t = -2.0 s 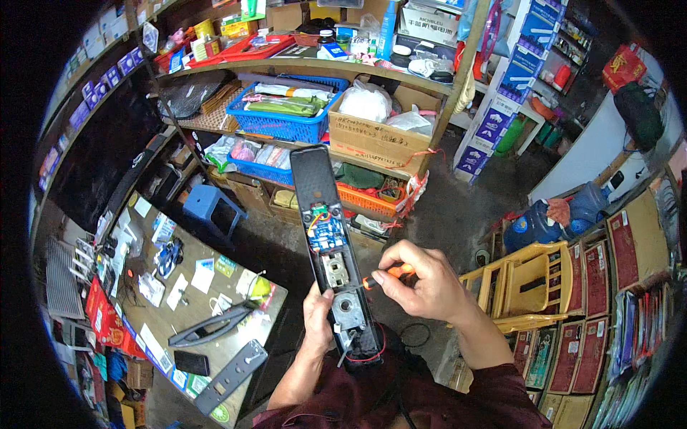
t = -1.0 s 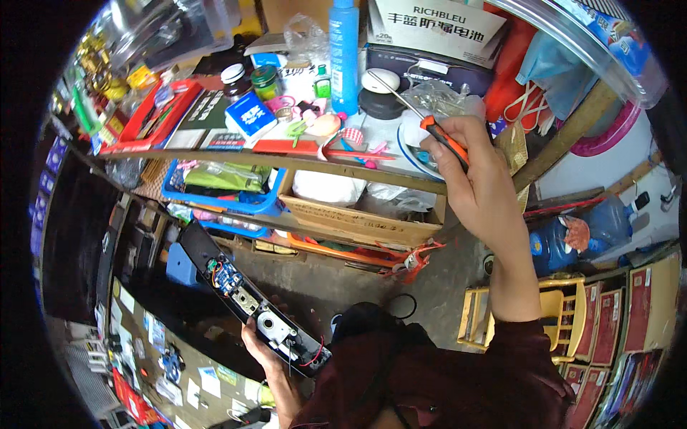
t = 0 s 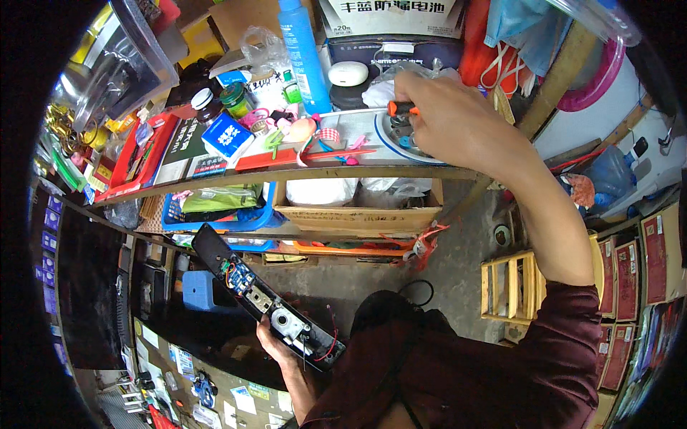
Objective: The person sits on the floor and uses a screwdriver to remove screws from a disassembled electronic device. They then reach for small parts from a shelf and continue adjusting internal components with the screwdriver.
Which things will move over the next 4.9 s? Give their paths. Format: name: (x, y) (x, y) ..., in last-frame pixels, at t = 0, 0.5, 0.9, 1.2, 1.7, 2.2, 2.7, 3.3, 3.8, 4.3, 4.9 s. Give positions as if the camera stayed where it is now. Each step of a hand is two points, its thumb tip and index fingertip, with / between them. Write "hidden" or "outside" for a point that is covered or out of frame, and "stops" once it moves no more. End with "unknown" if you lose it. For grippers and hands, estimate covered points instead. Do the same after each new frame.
orange-handled screwdriver: (394, 108) (395, 114) (393, 108) (399, 115) (403, 113) (402, 110) (403, 118) (391, 94) (393, 94) (408, 67) (429, 130)
right hand: (418, 120)/(410, 97) (417, 122)/(416, 109) (414, 116)/(407, 107) (418, 121)/(414, 116) (426, 123)/(416, 114) (421, 118)/(413, 106) (422, 126)/(415, 107) (401, 111)/(406, 100) (392, 108)/(408, 107) (412, 84)/(423, 83) (453, 142)/(422, 122)

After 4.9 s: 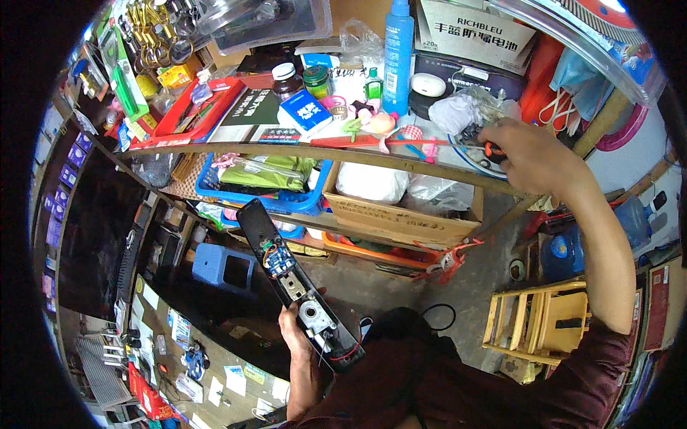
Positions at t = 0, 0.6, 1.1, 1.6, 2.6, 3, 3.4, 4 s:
orange-handled screwdriver: (489, 150) (457, 107) (453, 123) (436, 101) (470, 114) (478, 84) (479, 90) (484, 94)
clear plastic bag of small parts: (485, 105) hidden hidden hidden (470, 102) (487, 122) (486, 119) (479, 112)
crumpled white cloth: (453, 113) (441, 106) (421, 110) stops
right hand: (508, 164)/(484, 142) (481, 126)/(467, 119) (470, 145)/(464, 128) (442, 120)/(446, 112) (485, 132)/(478, 117) (493, 106)/(488, 98) (497, 110)/(488, 100) (504, 111)/(493, 100)

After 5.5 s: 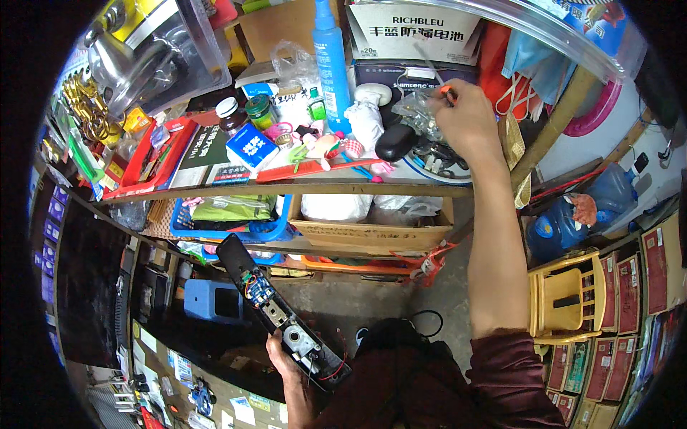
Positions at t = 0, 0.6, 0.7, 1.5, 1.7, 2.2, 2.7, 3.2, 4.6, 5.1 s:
black electronic lock housing: (278, 315) (280, 312) (280, 312) (276, 316) (274, 315) (270, 316) (267, 320) (268, 320) (258, 321) (256, 323)
orange-handled screwdriver: (445, 90) (455, 90) (458, 92) (471, 89) (472, 89) (493, 87) (491, 90) (499, 92) (487, 52) (503, 35)
clear plastic bag of small parts: (420, 112) (429, 104) (430, 105) (439, 108) (439, 107) (450, 104) (446, 110) (448, 114) (446, 105) (443, 86)
left hand: (275, 332)/(287, 317) (278, 328)/(293, 313) (277, 328)/(292, 314) (271, 331)/(287, 318) (270, 330)/(288, 318) (265, 331)/(277, 319) (262, 336)/(273, 323) (261, 334)/(273, 322) (253, 336)/(267, 323) (251, 337)/(265, 323)
right hand: (436, 104)/(440, 97) (442, 98)/(447, 98) (444, 96)/(449, 96) (454, 96)/(454, 99) (456, 96)/(456, 98) (472, 88)/(473, 94) (470, 93)/(468, 97) (477, 93)/(481, 91) (457, 48)/(468, 58) (468, 23)/(472, 28)

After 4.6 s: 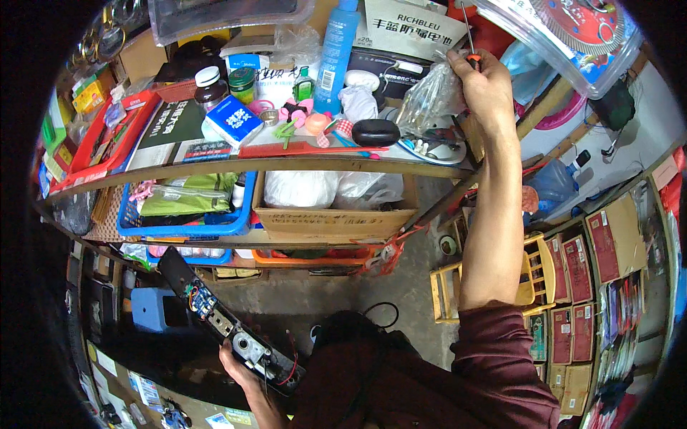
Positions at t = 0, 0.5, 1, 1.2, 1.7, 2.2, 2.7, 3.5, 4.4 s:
black electronic lock housing: (224, 325) (222, 327) (225, 334) (229, 333) (234, 330) (231, 325) (234, 326) (238, 323) (245, 362)
orange-handled screwdriver: (473, 58) (494, 48) (466, 61) (456, 74) (441, 110) (441, 116) (445, 121) (436, 121) (349, 239)
clear plastic bag of small parts: (433, 97) (450, 81) (434, 89) (426, 95) (421, 107) stops
left hand: (222, 343)/(233, 327) (220, 345)/(232, 327) (222, 350)/(234, 331) (225, 350)/(237, 331) (230, 346)/(244, 330) (228, 341)/(244, 326) (230, 340)/(245, 323) (235, 338)/(251, 321) (250, 380)/(253, 362)
right hand: (450, 51)/(454, 60) (469, 33)/(468, 37) (445, 55)/(441, 61) (443, 71)/(445, 69) (438, 121)/(436, 113) (439, 127)/(436, 123) (443, 132)/(437, 126) (441, 135)/(441, 122) (321, 261)/(317, 258)

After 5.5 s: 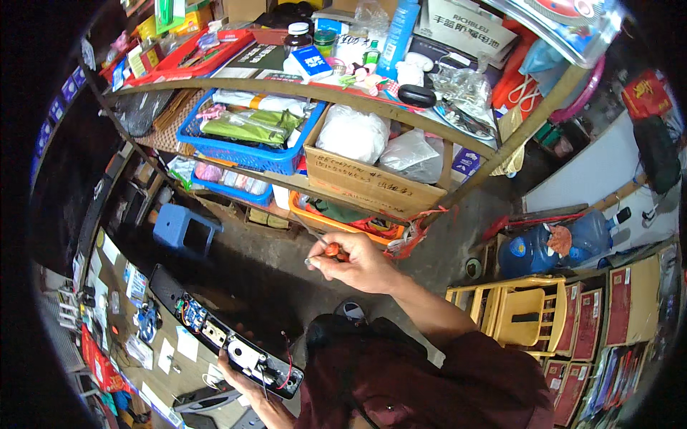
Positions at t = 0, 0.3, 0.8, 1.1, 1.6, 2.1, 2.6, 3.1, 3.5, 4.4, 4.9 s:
black electronic lock housing: (219, 336) (220, 329) (223, 327) (217, 328) (220, 343) (227, 397) outside (256, 425) (253, 421) (234, 415) (235, 418)
orange-handled screwdriver: (332, 250) (468, 115) (492, 72) (506, 90) (259, 288) (208, 340) (209, 329) (200, 338) (197, 341) (240, 413) (240, 415)
small metal screw: (308, 262) hidden hidden hidden hidden (219, 359) hidden hidden hidden hidden hidden
left hand: (219, 353)/(226, 330) (219, 344)/(229, 323) (222, 344)/(232, 324) (215, 343)/(227, 323) (227, 359)/(226, 339) (233, 414)/(224, 384) outside/(241, 421) outside/(250, 419) outside/(247, 413) (259, 427)/(239, 409) (257, 428)/(238, 411)
right hand: (309, 265)/(309, 264) (448, 120)/(449, 114) (480, 74)/(474, 79) (497, 86)/(497, 88) (255, 303)/(254, 303) (217, 356)/(216, 356) (215, 340)/(216, 337) (208, 345)/(209, 342) (205, 348)/(206, 348) (246, 416)/(241, 414) (246, 417)/(240, 415)

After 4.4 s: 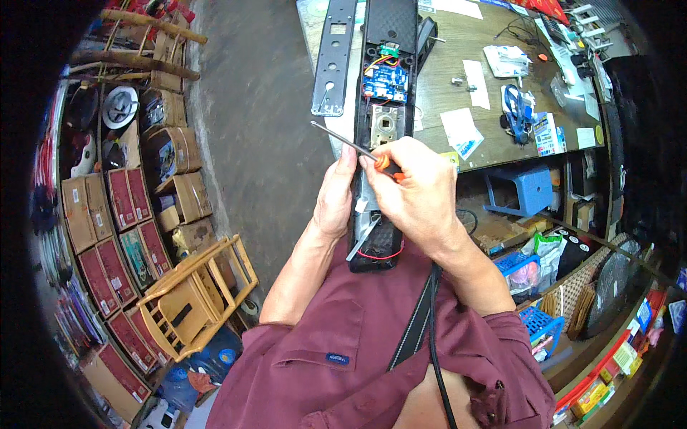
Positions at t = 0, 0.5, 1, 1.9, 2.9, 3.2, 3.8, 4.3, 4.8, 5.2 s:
black electronic lock housing: (385, 131) (382, 130) (383, 130) (375, 121) (369, 122) (369, 123) (366, 123) (366, 121) (372, 122) (371, 124)
orange-handled screwdriver: (381, 163) (379, 158) (378, 159) (365, 154) (363, 156) (362, 158) (359, 159) (359, 155) (367, 150) (363, 154)
left hand: (339, 144)/(383, 144) (340, 143)/(383, 142) (339, 144)/(378, 146) (336, 140)/(373, 139) (328, 141)/(367, 142) (327, 143)/(366, 140) (326, 142)/(364, 145) (326, 139)/(365, 141) stops
right hand: (370, 163)/(379, 159) (369, 160)/(379, 156) (367, 164)/(374, 158) (363, 159)/(371, 154) (355, 160)/(365, 157) (353, 162)/(364, 158) (353, 165)/(359, 155) (353, 160)/(362, 153) (357, 153)/(369, 151) (355, 157)/(363, 149)

